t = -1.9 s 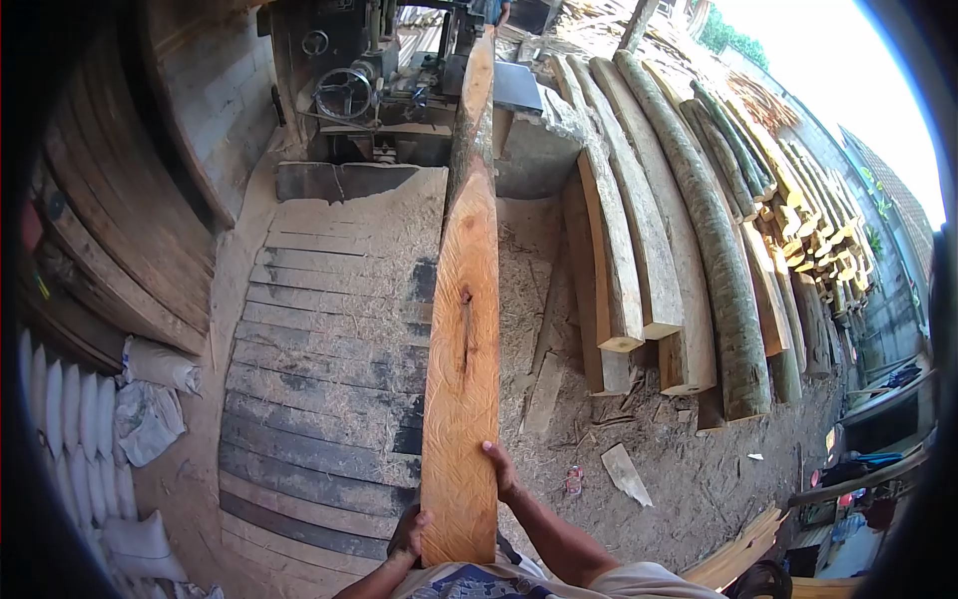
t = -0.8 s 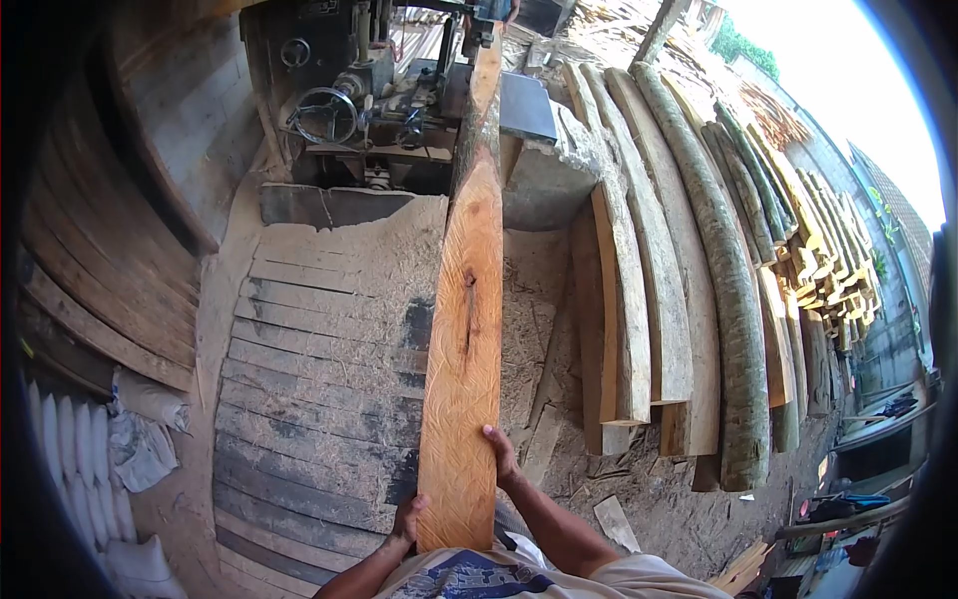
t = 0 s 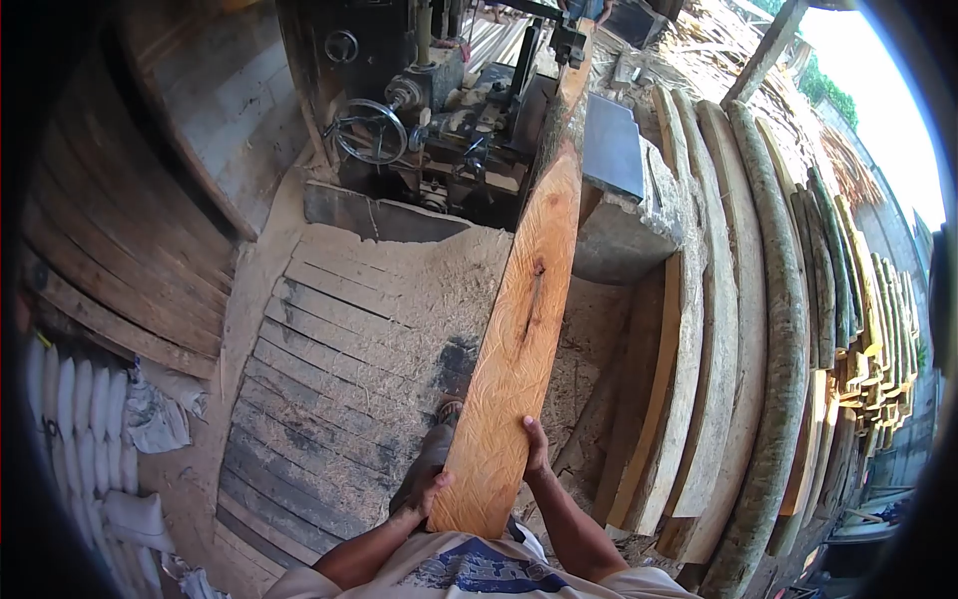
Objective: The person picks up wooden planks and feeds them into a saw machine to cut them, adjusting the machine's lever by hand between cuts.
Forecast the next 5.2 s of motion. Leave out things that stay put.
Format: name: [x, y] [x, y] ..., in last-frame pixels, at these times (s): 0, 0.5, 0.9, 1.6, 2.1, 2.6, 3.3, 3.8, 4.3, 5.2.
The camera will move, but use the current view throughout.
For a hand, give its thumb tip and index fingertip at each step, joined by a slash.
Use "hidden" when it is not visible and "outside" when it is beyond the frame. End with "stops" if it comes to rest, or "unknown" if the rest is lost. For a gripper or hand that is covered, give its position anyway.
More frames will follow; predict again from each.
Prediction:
long orange wooden plank with bark: [536, 280] [553, 205] [561, 167] [567, 128] [568, 122] [566, 118] [568, 108] [575, 94] [575, 94] [543, 205]
left hand: [446, 477]/[461, 472] [480, 362]/[493, 368] [503, 291]/[508, 295] [518, 222]/[523, 236] [533, 168]/[539, 184] [548, 130]/[542, 147] [506, 196]/[486, 213] [457, 251]/[438, 270] [492, 226]/[477, 243] [539, 341]/[534, 354]
right hand: [530, 421]/[511, 407] [558, 303]/[539, 303] [568, 240]/[548, 248] [570, 185]/[566, 194] [566, 186]/[573, 185] [574, 158]/[576, 158] [580, 124]/[581, 125] [606, 216]/[610, 216] [596, 311]/[602, 314] [602, 400]/[598, 396]

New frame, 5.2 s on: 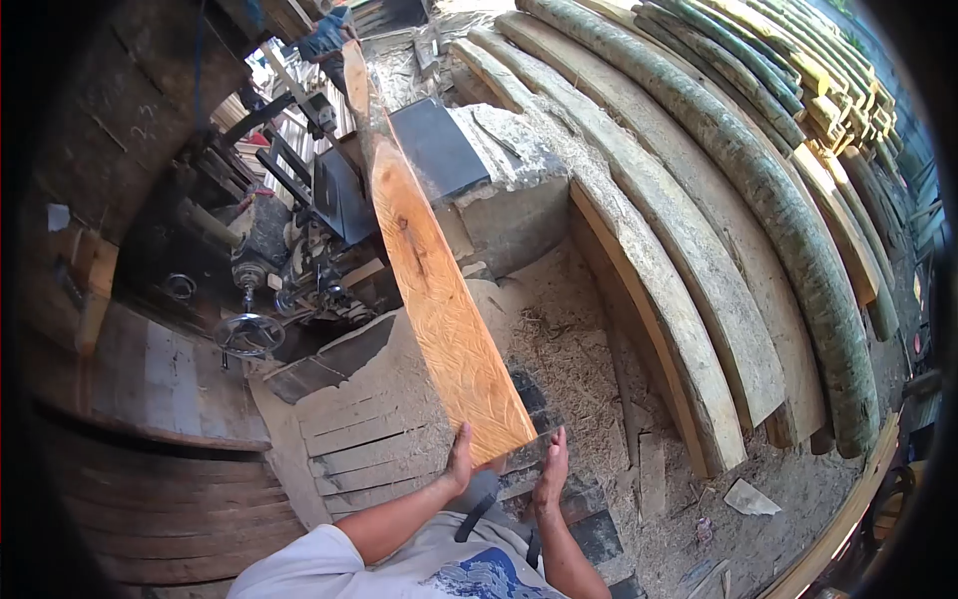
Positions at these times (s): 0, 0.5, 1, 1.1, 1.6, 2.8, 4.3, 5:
long orange wooden plank with bark: [416, 262] [498, 231] [498, 231] [498, 231] [498, 231] [498, 231] [524, 347] [525, 536]
left hand: [463, 428]/[481, 428] [447, 435]/[445, 427] [338, 279]/[330, 280] [341, 279]/[331, 279] [316, 287]/[324, 295] [322, 293]/[323, 299] outside/[563, 584] outside
right hand: [555, 444]/[560, 429] [654, 477]/[648, 471] [653, 438]/[658, 437] [495, 343]/[501, 353] [401, 314]/[406, 322] [366, 303]/[368, 307] [606, 579]/[588, 565] outside

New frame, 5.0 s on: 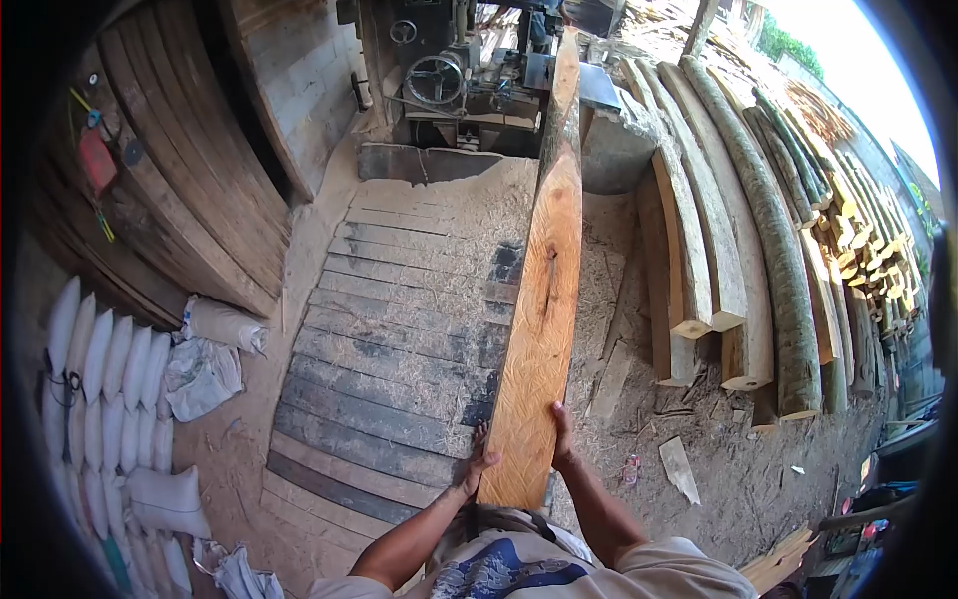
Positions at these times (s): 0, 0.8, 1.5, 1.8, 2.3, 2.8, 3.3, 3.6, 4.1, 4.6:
long orange wooden plank with bark: [549, 267] [509, 481] outside [487, 597] [459, 588] [462, 568] [471, 527] [479, 503] [491, 439] [509, 356]
left hand: [493, 457]/[503, 445] outside outside outside outside outside outside outside unknown
right hand: [557, 405]/[532, 401] outside outside outside outside outside outside outside outside [496, 541]/[483, 522]

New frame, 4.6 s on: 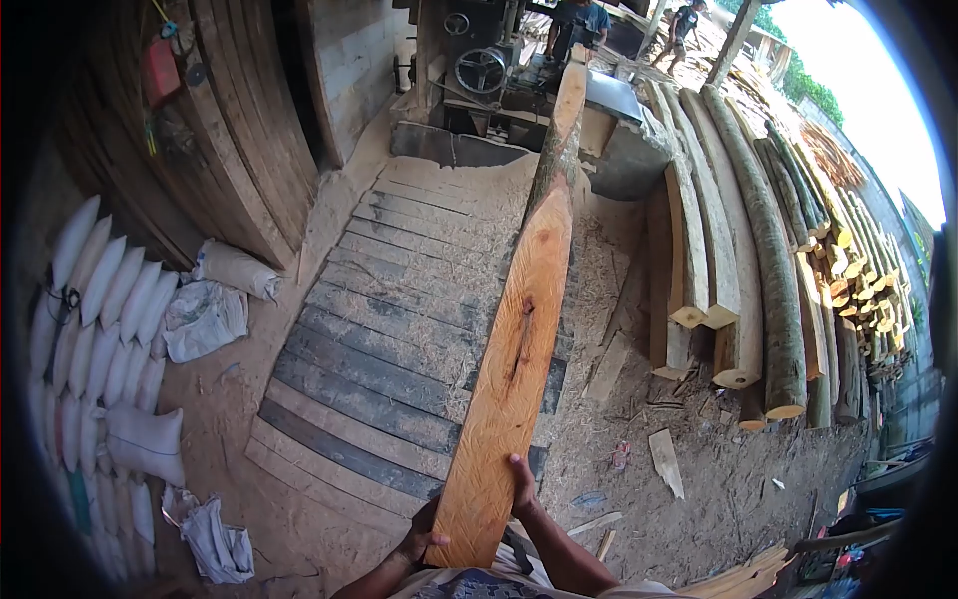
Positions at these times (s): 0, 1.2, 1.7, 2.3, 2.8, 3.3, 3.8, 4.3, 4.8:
long orange wooden plank with bark: [527, 310] [566, 131] [569, 100] [574, 79] [574, 70] [574, 73] [573, 77] [577, 63] [577, 63]
left hand: [443, 541]/[451, 496] [540, 208]/[531, 212] [554, 148]/[545, 155] [562, 106]/[554, 115] [564, 90]/[558, 98] [560, 85]/[553, 95] [559, 94]/[557, 103] [544, 109]/[542, 116] [549, 108]/[545, 117]
right hand: [516, 458]/[500, 445] [572, 188]/[558, 199] [578, 139]/[565, 151] [581, 103]/[570, 114] [586, 104]/[571, 110] [587, 89]/[582, 92] [595, 91]/[591, 98] [601, 149]/[592, 156] [624, 155]/[621, 164]

